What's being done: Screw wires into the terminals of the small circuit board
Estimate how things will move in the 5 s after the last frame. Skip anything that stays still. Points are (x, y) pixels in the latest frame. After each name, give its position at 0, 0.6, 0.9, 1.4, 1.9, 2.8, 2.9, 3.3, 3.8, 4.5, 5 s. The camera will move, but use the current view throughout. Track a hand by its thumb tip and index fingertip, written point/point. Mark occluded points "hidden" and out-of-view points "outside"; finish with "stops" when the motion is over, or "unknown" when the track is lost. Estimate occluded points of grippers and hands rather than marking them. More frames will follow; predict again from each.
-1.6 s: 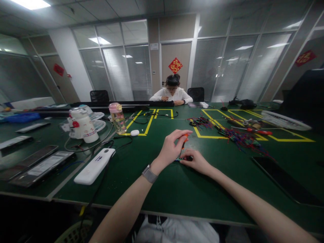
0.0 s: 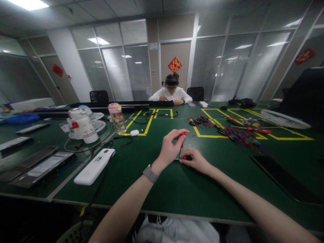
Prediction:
orange and black screwdriver: (182, 143) (182, 140) (180, 140) (176, 139) (184, 144) (178, 144) stops
left hand: (185, 136)/(189, 133) (183, 136)/(190, 129) (186, 137)/(187, 134) (183, 135)/(182, 132) (188, 137)/(191, 132) (182, 134)/(183, 131) (182, 133)/(186, 130) (183, 134)/(183, 133) (186, 137)/(188, 132) (184, 136)/(185, 130) (180, 133)/(185, 129)

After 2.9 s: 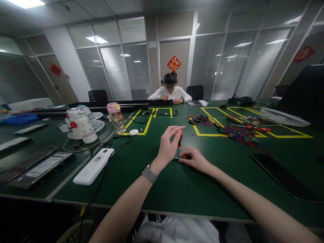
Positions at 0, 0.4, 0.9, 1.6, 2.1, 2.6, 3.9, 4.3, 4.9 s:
orange and black screwdriver: (180, 141) (177, 143) (179, 142) (178, 142) (178, 142) (179, 140) (180, 133) (181, 135) (180, 140)

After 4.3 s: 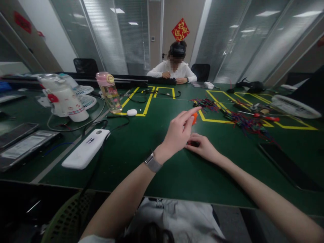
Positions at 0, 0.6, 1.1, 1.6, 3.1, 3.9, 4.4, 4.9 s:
orange and black screwdriver: (194, 121) (193, 127) (195, 129) (190, 127) (193, 128) (187, 128) (189, 127) (188, 130)
left hand: (194, 118)/(202, 109) (199, 121)/(203, 117) (198, 121)/(207, 114) (193, 117)/(201, 110) (196, 119)/(204, 112) (195, 118)/(194, 114) (197, 120)/(197, 115) (197, 119)/(198, 114)

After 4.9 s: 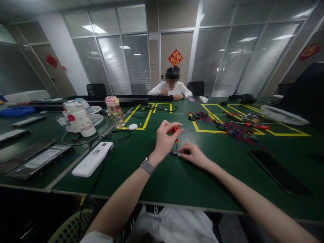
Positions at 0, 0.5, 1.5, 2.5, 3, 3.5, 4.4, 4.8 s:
orange and black screwdriver: (176, 138) (176, 137) (177, 134) (176, 135) (176, 135) (175, 131) (178, 136) (178, 135)
left hand: (182, 129)/(183, 125) (180, 128)/(181, 125) (185, 131)/(185, 126) (182, 130)/(182, 126) (181, 130)/(182, 127) (180, 129)/(183, 126) (180, 128)/(184, 123) (179, 128)/(183, 118)

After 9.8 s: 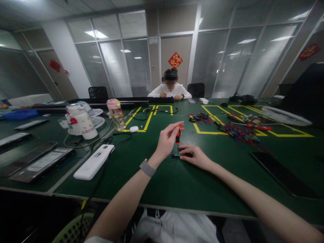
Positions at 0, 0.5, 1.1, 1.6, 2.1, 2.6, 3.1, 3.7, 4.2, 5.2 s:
left hand: (179, 128)/(185, 123) (177, 128)/(181, 124) (179, 129)/(182, 125) (182, 130)/(183, 124) (181, 131)/(188, 123) (186, 133)/(186, 128) (182, 130)/(184, 126) (179, 130)/(185, 123) (176, 128)/(181, 123) (180, 130)/(184, 125)

